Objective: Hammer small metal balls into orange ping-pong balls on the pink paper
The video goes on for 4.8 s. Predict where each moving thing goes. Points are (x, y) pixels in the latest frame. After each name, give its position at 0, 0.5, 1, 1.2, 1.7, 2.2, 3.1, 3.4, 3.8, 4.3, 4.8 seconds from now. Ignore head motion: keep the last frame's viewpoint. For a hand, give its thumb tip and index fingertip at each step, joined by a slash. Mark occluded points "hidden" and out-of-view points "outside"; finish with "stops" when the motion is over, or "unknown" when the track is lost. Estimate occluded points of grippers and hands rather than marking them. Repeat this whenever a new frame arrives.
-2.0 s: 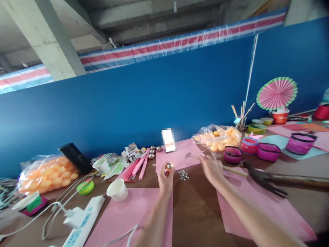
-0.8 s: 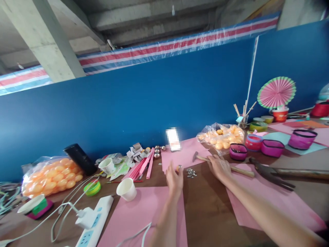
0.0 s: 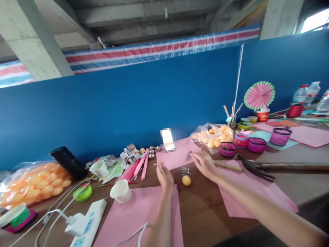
orange ping-pong ball with metal studs: (187, 180) (187, 180) (187, 180) (187, 181) (190, 167) (190, 170) (170, 168) (170, 167) (170, 166) (173, 167) (197, 172)
left hand: (163, 165)/(161, 159) (165, 166)/(163, 159) (165, 165)/(163, 159) (166, 165)/(164, 159) (167, 164)/(165, 160) (170, 164)/(169, 159) (159, 165)/(168, 158) (158, 165)/(168, 158) (159, 164)/(171, 158) (160, 163)/(176, 159) (179, 164)/(194, 170)
right hand: (195, 157)/(190, 155) (193, 155)/(187, 152) (189, 168)/(184, 165) (189, 181)/(184, 177) (193, 162)/(190, 166) (193, 166)/(189, 163) (175, 165)/(171, 158) (177, 164)/(173, 158) (178, 162)/(173, 158) (177, 167)/(171, 166) (200, 174)/(197, 166)

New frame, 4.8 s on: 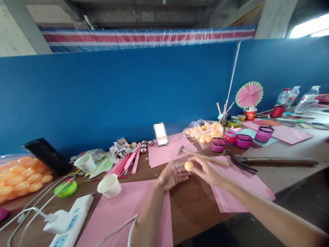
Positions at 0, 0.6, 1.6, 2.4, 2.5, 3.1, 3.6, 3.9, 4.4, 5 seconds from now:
orange ping-pong ball with metal studs: (189, 166) (193, 174) (193, 177) (195, 176) (194, 176) (193, 177) (179, 151) (171, 150) (171, 150) (169, 148)
left hand: (171, 158)/(186, 164) (177, 162)/(188, 166) (176, 161)/(187, 164) (176, 161)/(187, 164) (176, 161)/(187, 164) (177, 161)/(187, 164) (161, 156)/(165, 155) (168, 158)/(171, 157) (166, 157)/(169, 157) (164, 157)/(162, 153)
right hand: (192, 168)/(188, 160) (195, 177)/(193, 168) (196, 181)/(193, 171) (197, 182)/(192, 171) (197, 182)/(192, 171) (195, 179)/(191, 173) (181, 153)/(179, 148) (173, 151)/(174, 149) (180, 142)/(178, 140) (170, 149)/(169, 148)

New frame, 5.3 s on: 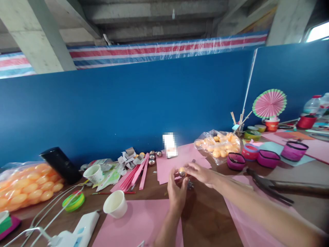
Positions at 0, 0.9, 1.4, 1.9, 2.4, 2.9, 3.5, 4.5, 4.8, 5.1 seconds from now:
orange ping-pong ball with metal studs: (182, 172) (178, 175) (178, 175) (180, 177) (181, 177) (180, 178) (180, 176) stops
right hand: (185, 168)/(181, 168) (191, 176)/(189, 179) (191, 177)/(189, 181) (193, 173)/(192, 177) (193, 174)/(191, 176) (185, 166)/(184, 167) (185, 172)/(183, 173) stops

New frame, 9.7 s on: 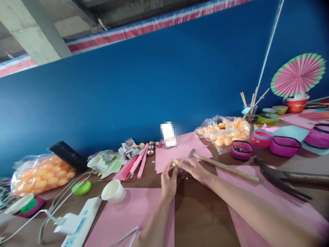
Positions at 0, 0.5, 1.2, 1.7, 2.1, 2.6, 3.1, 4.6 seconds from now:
right hand: (180, 164)/(181, 168) (180, 164)/(180, 168) (180, 164)/(181, 166) (181, 165)/(181, 166) (181, 165)/(181, 165) (180, 165)/(181, 163) (180, 164)/(179, 163) (180, 165)/(177, 161)

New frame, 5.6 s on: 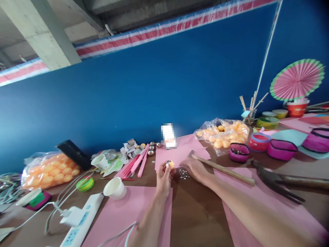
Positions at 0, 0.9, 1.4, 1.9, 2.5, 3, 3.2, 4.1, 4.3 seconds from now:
left hand: (169, 165)/(168, 162) (166, 164)/(170, 163) (173, 167)/(171, 160) (174, 167)/(171, 159) (175, 167)/(171, 160) stops
right hand: (183, 165)/(180, 168) (191, 174)/(189, 173) (183, 163)/(184, 161) (181, 163)/(181, 163) (180, 162)/(180, 163) (179, 165)/(179, 167) stops

